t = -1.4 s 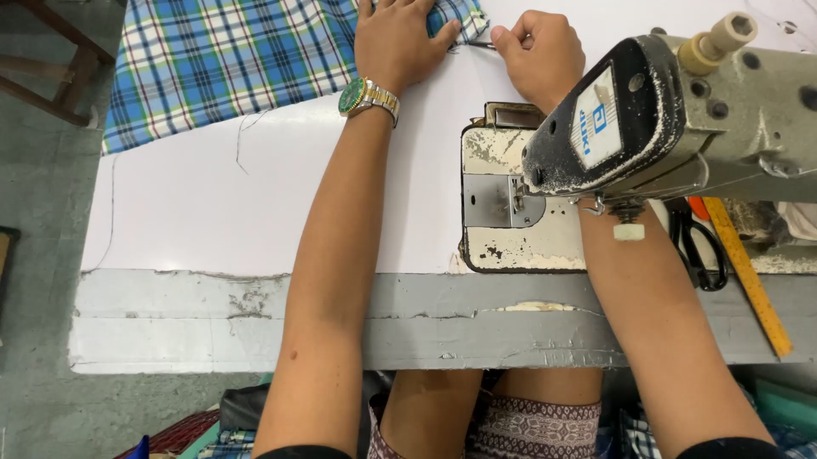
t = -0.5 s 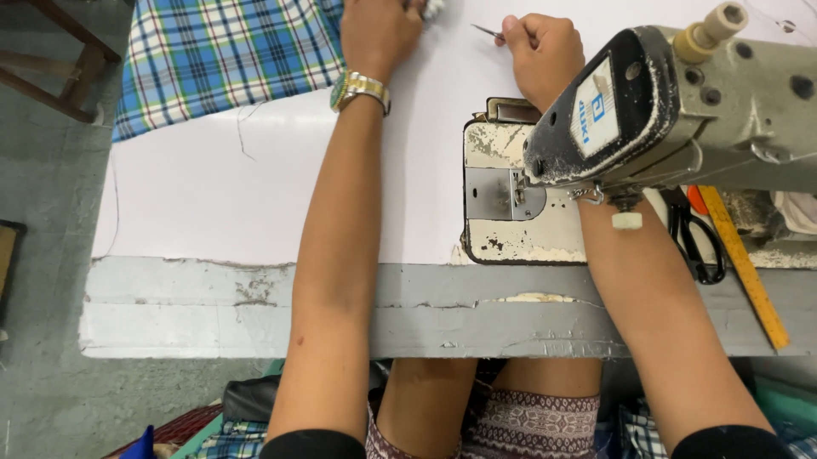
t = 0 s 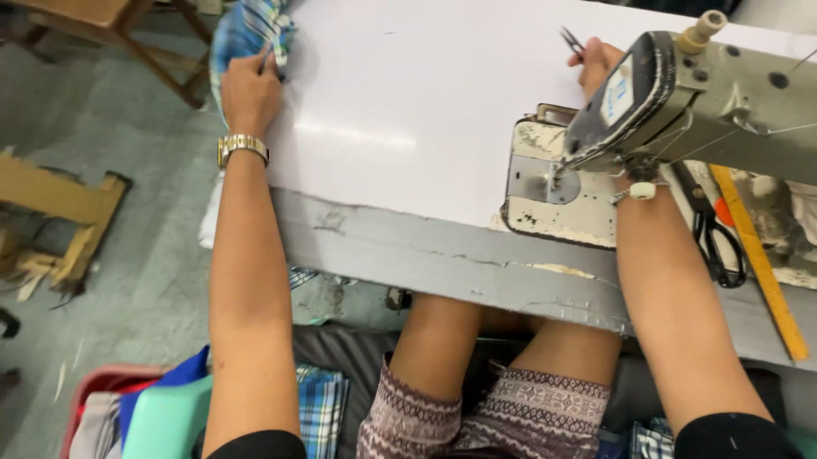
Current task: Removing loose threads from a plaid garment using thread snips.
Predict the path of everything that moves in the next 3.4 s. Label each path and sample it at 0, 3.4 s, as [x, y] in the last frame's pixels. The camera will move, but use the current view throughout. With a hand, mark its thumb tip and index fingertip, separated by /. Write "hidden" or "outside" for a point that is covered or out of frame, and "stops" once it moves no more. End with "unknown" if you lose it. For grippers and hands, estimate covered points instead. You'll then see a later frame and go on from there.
blue plaid garment: [251, 36] outside
left hand: [274, 56]/[267, 71] outside
right hand: [570, 50]/[554, 69] [537, 421]/[538, 370]

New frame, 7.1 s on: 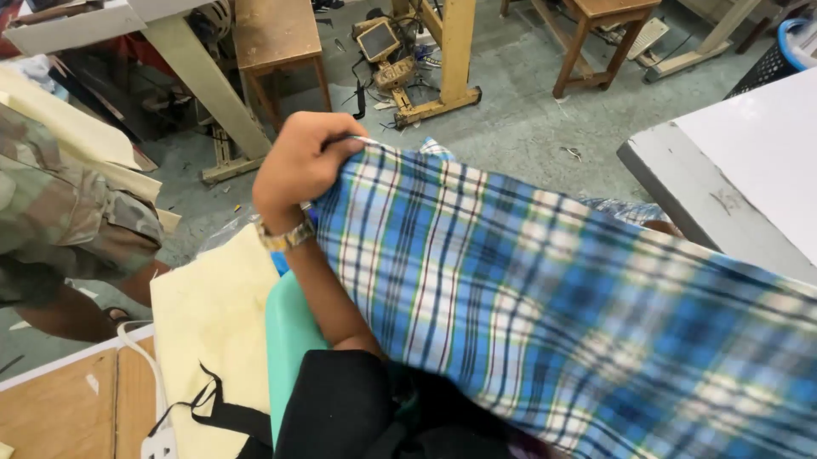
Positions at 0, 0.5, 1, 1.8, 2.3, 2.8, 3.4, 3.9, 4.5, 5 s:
blue plaid garment: [536, 300] [543, 310] [549, 320] [510, 292] [501, 287] [498, 283] stops
red-handled thread snips: hidden hidden hidden hidden [776, 355] [731, 345] [720, 337] [712, 330] [708, 331] [704, 329]
left hand: [359, 133]/[371, 145] [605, 256]/[637, 188] [687, 300]/[675, 304] [711, 330]/[685, 321] [687, 308]/[704, 303] [690, 300]/[708, 286] [690, 301]/[700, 289] [694, 302]/[705, 299] [689, 303]/[679, 307] [692, 307]/[673, 308]

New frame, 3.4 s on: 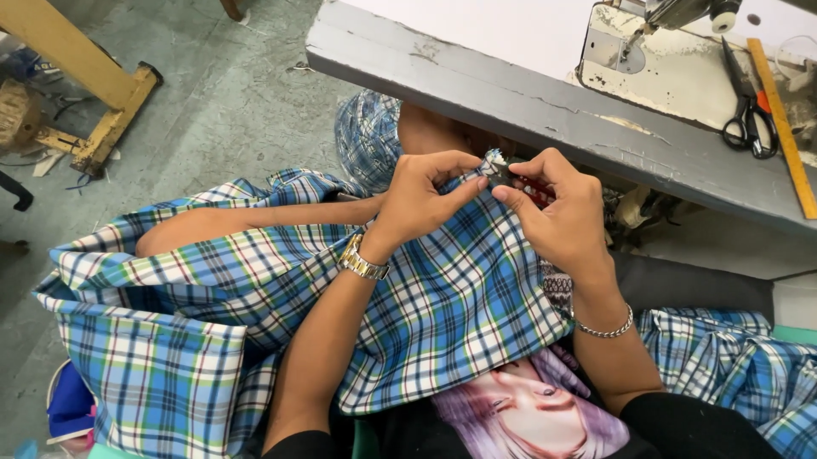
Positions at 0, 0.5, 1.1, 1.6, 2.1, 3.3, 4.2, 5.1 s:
red-handled thread snips: [523, 185] [516, 186] [514, 189] [511, 190] [514, 190] [530, 182] [542, 187] [550, 198]
left hand: [486, 177]/[484, 157] [489, 178]/[494, 167] [486, 178]/[482, 187] [491, 181]/[479, 192] [489, 191]/[490, 181] [495, 183]/[501, 172] [495, 186]/[500, 169] [497, 208]/[507, 187]
right hand: [497, 188]/[517, 171] [489, 189]/[506, 173] [486, 192]/[502, 177] [484, 190]/[500, 177] [489, 193]/[504, 179] [502, 178]/[524, 168] [512, 186]/[534, 173] [521, 203]/[535, 184]

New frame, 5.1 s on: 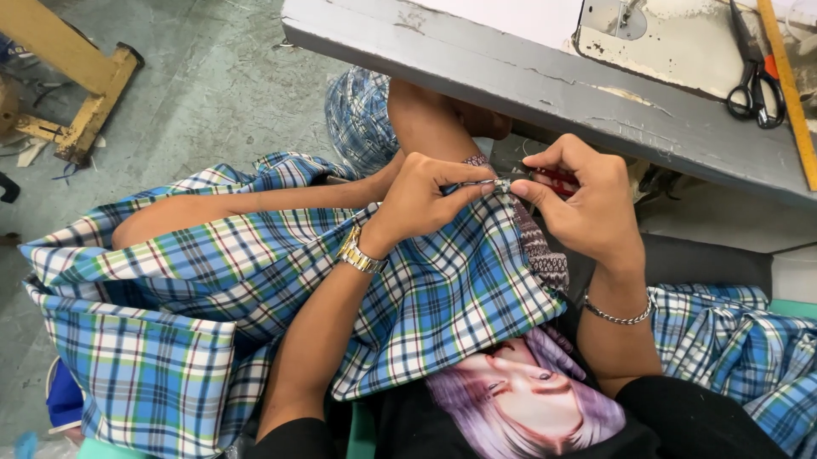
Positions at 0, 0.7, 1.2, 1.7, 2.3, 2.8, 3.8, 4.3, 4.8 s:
red-handled thread snips: [543, 177] [574, 165] [538, 179] [544, 166] [513, 171] [512, 173] [510, 175] [506, 173] [501, 177]
left hand: [487, 189]/[497, 166] [489, 183]/[501, 170] [482, 197]/[485, 172] [471, 190]/[472, 172] [473, 194]/[484, 172] [475, 193]/[484, 172] [477, 200]/[475, 187] [476, 200]/[481, 182] [474, 200]/[482, 181]
right hand: [512, 183]/[527, 162] [536, 143]/[539, 148] [497, 167]/[502, 172] [553, 174]/[538, 159] [494, 185]/[506, 157] [493, 190]/[505, 163] [491, 191]/[506, 167] [490, 187]/[505, 164] [482, 190]/[495, 168]

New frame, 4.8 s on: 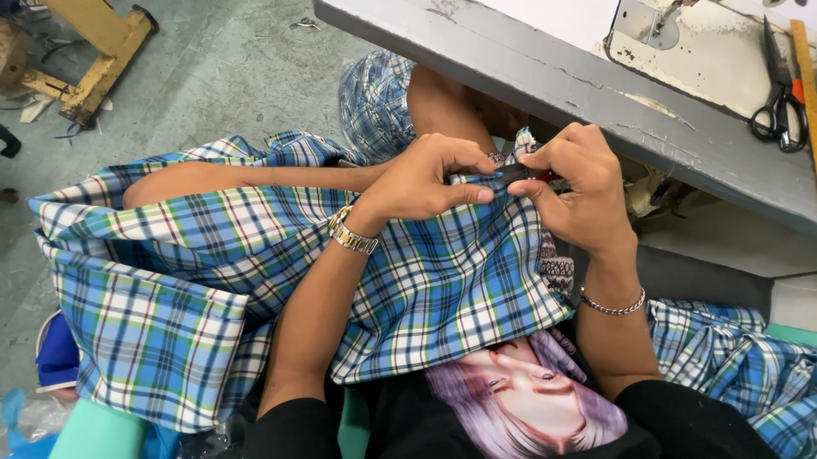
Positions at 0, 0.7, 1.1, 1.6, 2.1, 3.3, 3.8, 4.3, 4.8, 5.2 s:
left hand: [495, 194]/[505, 176] [500, 196]/[506, 177] [502, 198]/[506, 179] [500, 196]/[504, 176] [500, 198]/[503, 176] [496, 204]/[501, 174] [494, 199]/[508, 156] [490, 207]/[498, 152] [484, 192]/[487, 171] [478, 170]/[487, 168]

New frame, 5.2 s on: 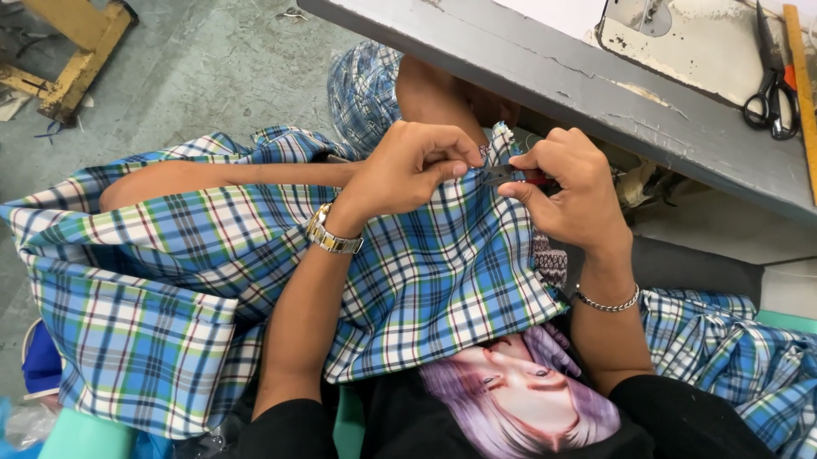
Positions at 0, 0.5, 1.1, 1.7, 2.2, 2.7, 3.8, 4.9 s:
red-handled thread snips: [514, 176] [505, 171] [498, 173] [502, 173] [497, 173] [496, 173] [499, 174] [539, 177]
left hand: [469, 164]/[478, 162] [477, 192]/[484, 157] [474, 191]/[490, 156] [472, 189]/[492, 157] [473, 191]/[492, 154] [474, 194]/[492, 154] [473, 199]/[494, 153] [465, 212]/[453, 200]
right hand: [497, 187]/[515, 169] [492, 187]/[508, 164] [490, 192]/[511, 170] [496, 193]/[519, 170] [489, 198]/[510, 172] [489, 196]/[513, 171] [485, 193]/[510, 173] [515, 177]/[532, 180]

